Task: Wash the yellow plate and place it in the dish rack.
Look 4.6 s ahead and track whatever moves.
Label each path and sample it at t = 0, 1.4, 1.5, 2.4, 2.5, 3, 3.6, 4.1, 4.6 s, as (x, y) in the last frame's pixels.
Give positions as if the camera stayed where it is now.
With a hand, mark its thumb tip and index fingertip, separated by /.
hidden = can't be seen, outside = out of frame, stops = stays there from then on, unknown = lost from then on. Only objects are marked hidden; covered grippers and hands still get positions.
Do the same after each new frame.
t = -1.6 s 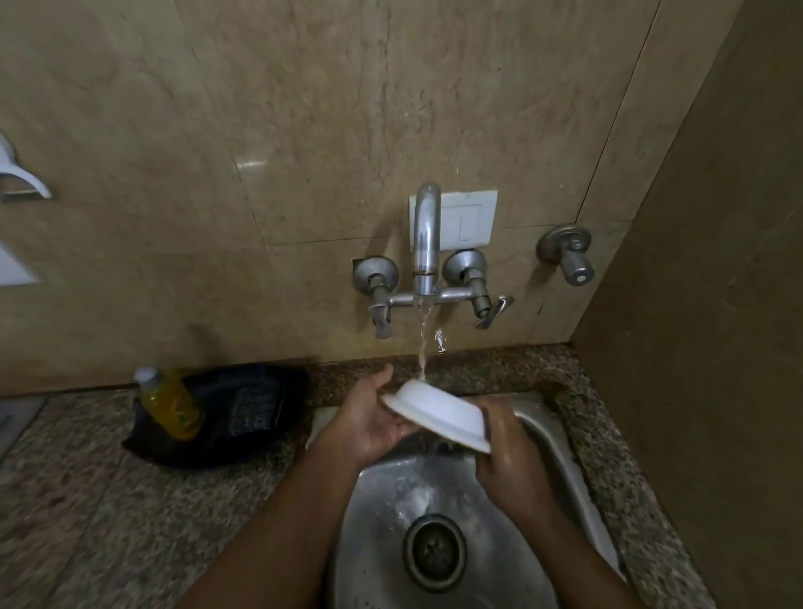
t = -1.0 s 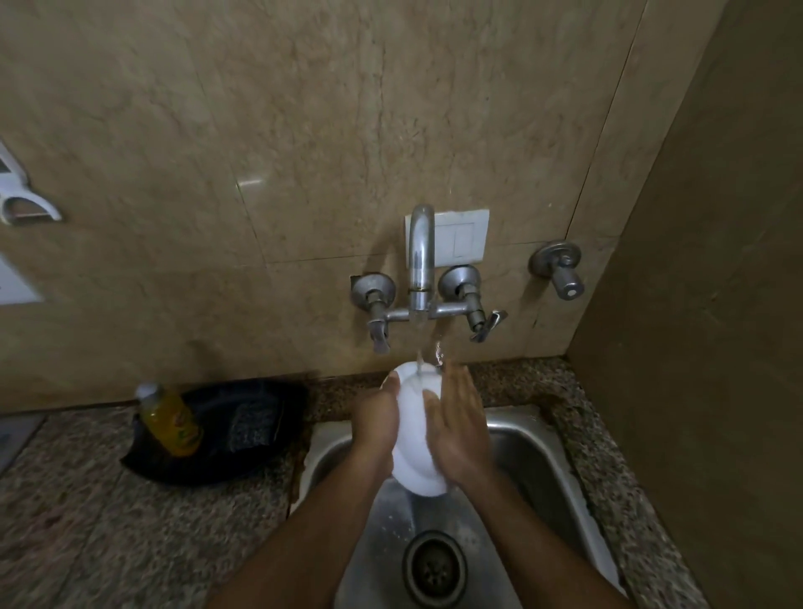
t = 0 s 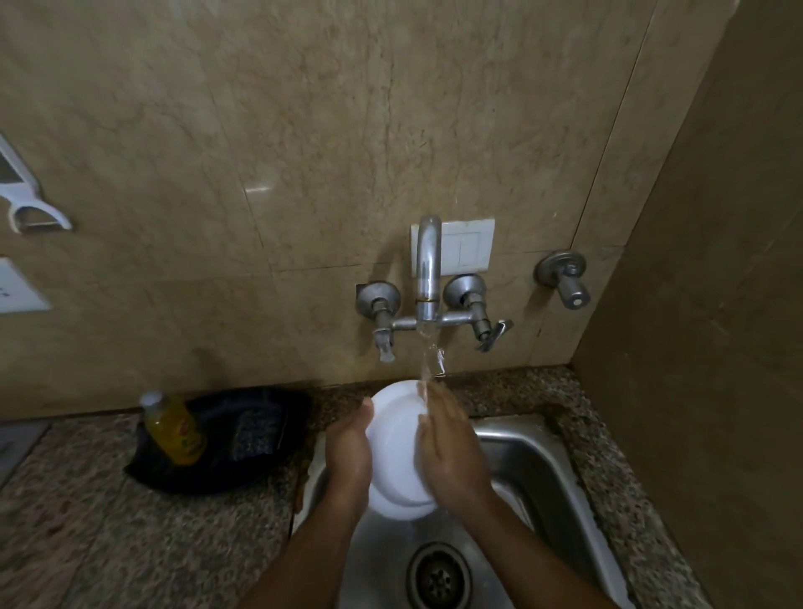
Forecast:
yellow-rimmed plate with white underside: (403, 450) (412, 416) (407, 435) (408, 435) (412, 433) (424, 441) (400, 434) (397, 436) (422, 413)
left hand: (368, 399)/(380, 412) (378, 387)/(398, 394) (369, 393)/(385, 399) (366, 386)/(379, 399) (375, 386)/(383, 398) (373, 406)/(390, 417) (345, 423)/(369, 418) (363, 450)/(376, 442) (374, 425)/(382, 422)
right hand: (426, 413)/(420, 378) (398, 427)/(390, 383) (406, 410)/(415, 375) (412, 438)/(418, 384) (417, 435)/(421, 382) (484, 424)/(467, 417) (456, 414)/(440, 405) (441, 404)/(428, 395) (475, 406)/(462, 402)

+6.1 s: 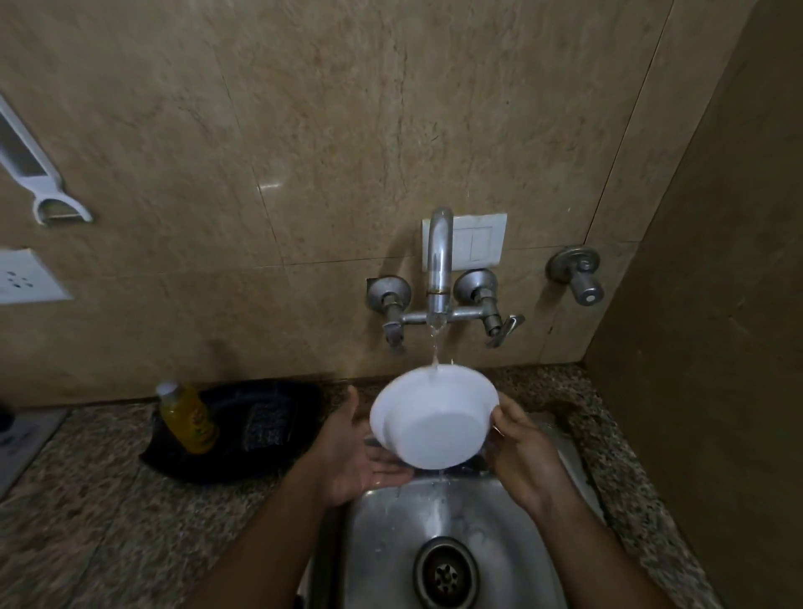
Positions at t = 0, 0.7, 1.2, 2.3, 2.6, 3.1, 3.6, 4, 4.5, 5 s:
yellow-rimmed plate with white underside: (434, 416) (456, 451) (454, 421) (431, 441) (428, 452) (410, 462) (365, 471) (366, 508) (417, 488) (396, 463)
left hand: (357, 389)/(400, 422) (399, 400)/(427, 416) (409, 383)/(423, 380) (393, 407)/(402, 397) (398, 429)/(403, 409) (379, 450)/(393, 420) (308, 483)/(321, 439) (305, 513)/(321, 469) (348, 509)/(366, 460) (316, 469)/(334, 423)
right hand: (495, 412)/(483, 398) (489, 441)/(492, 398) (467, 428)/(458, 410) (503, 339)/(504, 333) (492, 329)/(495, 333) (453, 476)/(442, 447) (448, 491)/(422, 453) (454, 537)/(434, 525) (507, 507)/(486, 478) (488, 492)/(470, 438)

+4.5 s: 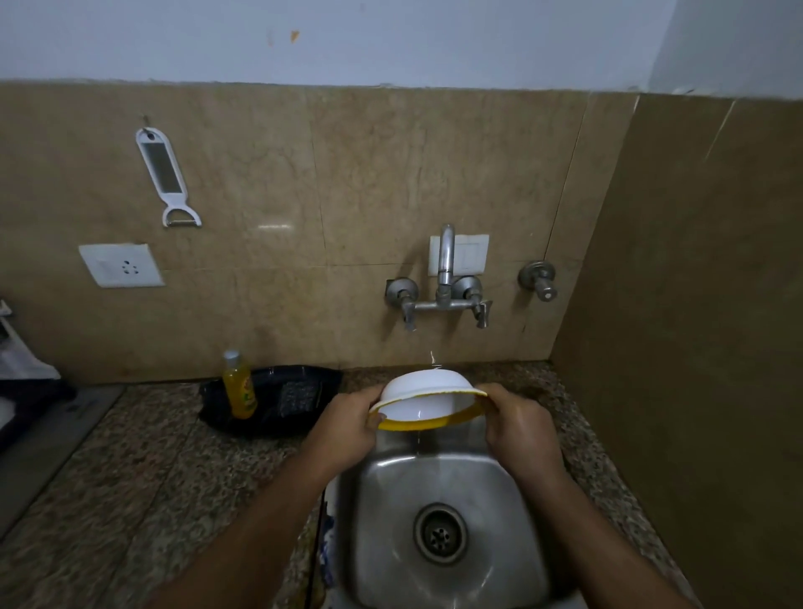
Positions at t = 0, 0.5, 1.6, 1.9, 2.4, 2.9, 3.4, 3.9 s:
yellow-rimmed plate with white underside: (429, 401) (418, 375) (424, 400) (402, 414) (69, 371) outside outside outside
left hand: (383, 413)/(395, 383) (366, 378)/(377, 352) (381, 409)/(380, 390) (360, 421)/(363, 402) outside outside outside outside
right hand: (489, 413)/(475, 393) (477, 392)/(465, 356) (482, 414)/(467, 395) (457, 409)/(456, 407) (135, 357)/(135, 335) outside outside outside

